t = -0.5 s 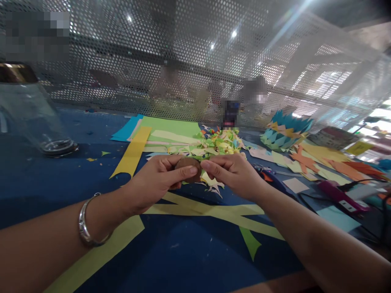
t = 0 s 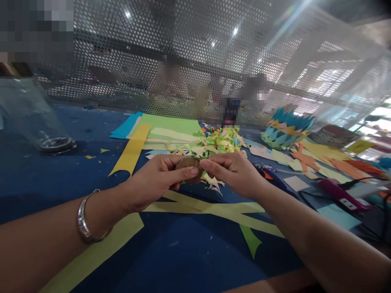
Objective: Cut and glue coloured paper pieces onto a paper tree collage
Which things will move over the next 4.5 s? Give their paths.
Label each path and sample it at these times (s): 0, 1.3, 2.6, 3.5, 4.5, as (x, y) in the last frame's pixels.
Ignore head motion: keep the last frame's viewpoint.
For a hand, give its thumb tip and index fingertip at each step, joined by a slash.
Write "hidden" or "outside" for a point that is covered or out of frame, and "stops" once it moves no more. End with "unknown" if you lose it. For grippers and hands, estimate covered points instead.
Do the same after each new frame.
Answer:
large brown cardboard disc: (189, 170) (189, 174) (188, 171) (186, 208) (190, 204)
green paper circle: hidden hidden hidden (176, 217) (146, 202)
left hand: (201, 170)/(190, 183) (203, 180)/(193, 192) (203, 170)/(190, 180) (198, 191)/(185, 213) (161, 187)/(134, 187)
right hand: (199, 163)/(216, 180) (197, 170)/(217, 183) (209, 149)/(215, 169) (208, 153)/(227, 165) (210, 151)/(229, 164)

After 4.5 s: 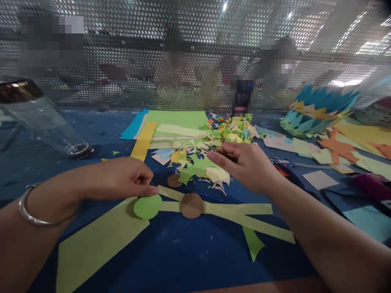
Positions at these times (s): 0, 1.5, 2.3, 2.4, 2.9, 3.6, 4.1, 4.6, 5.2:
small brown cardboard disc: (174, 181) (213, 148) (204, 163) (203, 164) (199, 160) (198, 162) (197, 158) (197, 157) (203, 155)
jagged green paper scrap: (194, 169) (197, 172) (198, 171) (199, 173) (203, 171) (201, 174) (201, 164) (198, 165) (200, 160)
small metal scissors: (219, 152) (225, 139) (212, 153) (211, 154) (210, 155) (208, 161) (214, 152) (213, 150) (217, 147)
left hand: (162, 190)/(137, 191) (198, 166)/(200, 163) (197, 157)/(198, 157) (200, 158)/(202, 160) (200, 159)/(198, 157) (199, 151)/(197, 160) (199, 155)/(195, 156) (199, 154)/(195, 140) (207, 155)/(204, 153)
right hand: (208, 155)/(231, 166) (216, 146)/(228, 154) (206, 160)/(211, 166) (205, 162)/(210, 167) (204, 166)/(203, 151) (202, 169)/(198, 154) (206, 160)/(205, 149) (206, 155)/(209, 156) (207, 155)/(216, 160)

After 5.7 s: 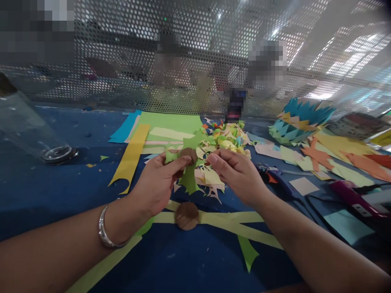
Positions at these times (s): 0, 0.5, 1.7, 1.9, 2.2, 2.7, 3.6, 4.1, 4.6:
small brown cardboard disc: (188, 157) (188, 156) (195, 162) (195, 162) (195, 162) (195, 163) (193, 163) hidden hidden
left hand: (196, 154)/(191, 157) (196, 153)/(187, 159) (201, 160)/(193, 162) (201, 161)/(192, 164) (201, 162)/(191, 165) (201, 162)/(191, 164) (198, 161)/(189, 155) unknown
right hand: (210, 155)/(214, 170) (208, 157)/(211, 172) (208, 158)/(214, 178) stops

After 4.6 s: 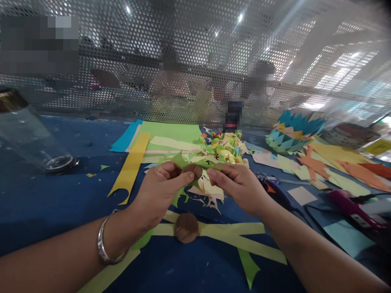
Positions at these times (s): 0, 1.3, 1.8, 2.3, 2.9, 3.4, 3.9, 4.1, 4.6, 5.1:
small brown cardboard disc: hidden (194, 176) (195, 177) (195, 178) (193, 179) (206, 171) (193, 169) (190, 167) (197, 176) (197, 176)
jagged green paper scrap: hidden (184, 165) (187, 165) (189, 165) (188, 165) (190, 172) (178, 165) (179, 160) (186, 168) (187, 167)
small metal scissors: hidden hidden hidden (205, 173) (207, 171) (224, 160) (213, 162) (210, 163) hidden hidden
right hand: (208, 171)/(218, 188) (207, 173)/(217, 189) (207, 174)/(217, 189) (206, 174)/(218, 189) (206, 171)/(214, 183) (212, 168)/(218, 174) (212, 167)/(214, 180) (211, 165)/(210, 180) (208, 171)/(213, 188) (208, 173)/(218, 191)

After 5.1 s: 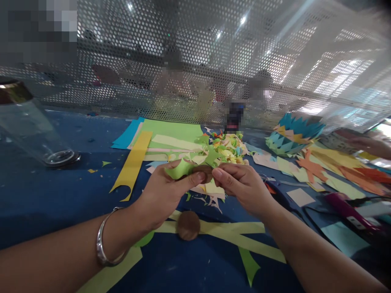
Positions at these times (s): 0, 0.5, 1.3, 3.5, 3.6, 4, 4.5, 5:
small brown cardboard disc: (202, 173) (200, 175) (200, 177) (198, 176) (197, 174) (193, 168) (193, 169) (196, 172)
jagged green paper scrap: (191, 164) (189, 163) (188, 165) (185, 161) (184, 160) (180, 155) (179, 155) (182, 161)
left hand: (209, 173)/(210, 170) (207, 172)/(206, 167) (207, 175)/(207, 170) (202, 176)/(206, 178) unknown

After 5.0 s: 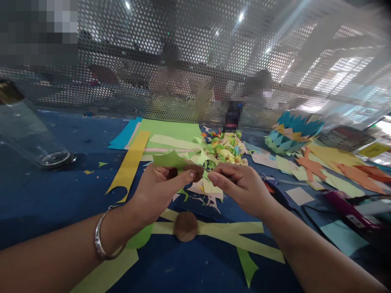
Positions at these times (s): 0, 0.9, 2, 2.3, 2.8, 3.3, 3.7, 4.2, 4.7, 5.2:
small brown cardboard disc: (193, 173) (197, 177) (196, 178) (196, 179) (196, 180) (196, 180) (196, 181) (199, 186) (202, 182) (184, 167)
jagged green paper scrap: (178, 161) (185, 167) (183, 163) (183, 163) (184, 163) (183, 160) (183, 160) (188, 165) (197, 161) (192, 147)
small metal scissors: hidden hidden hidden hidden hidden hidden hidden (208, 171) (220, 169) (218, 176)
left hand: (198, 171)/(200, 168) (203, 179)/(206, 175) (202, 179)/(204, 180) (202, 180)/(205, 180) (202, 181)/(207, 180) (199, 182)/(200, 186) (198, 182)/(196, 189) (202, 189)/(195, 198) (208, 180)/(207, 179) (189, 165)/(183, 179)
right hand: (207, 177)/(219, 190) (206, 179)/(220, 192) (206, 177)/(221, 194) (206, 178)/(220, 193) (205, 177)/(219, 194) (205, 177)/(222, 194) (205, 178)/(220, 194) (201, 179)/(215, 187) (205, 175)/(211, 179) (211, 180)/(217, 175)

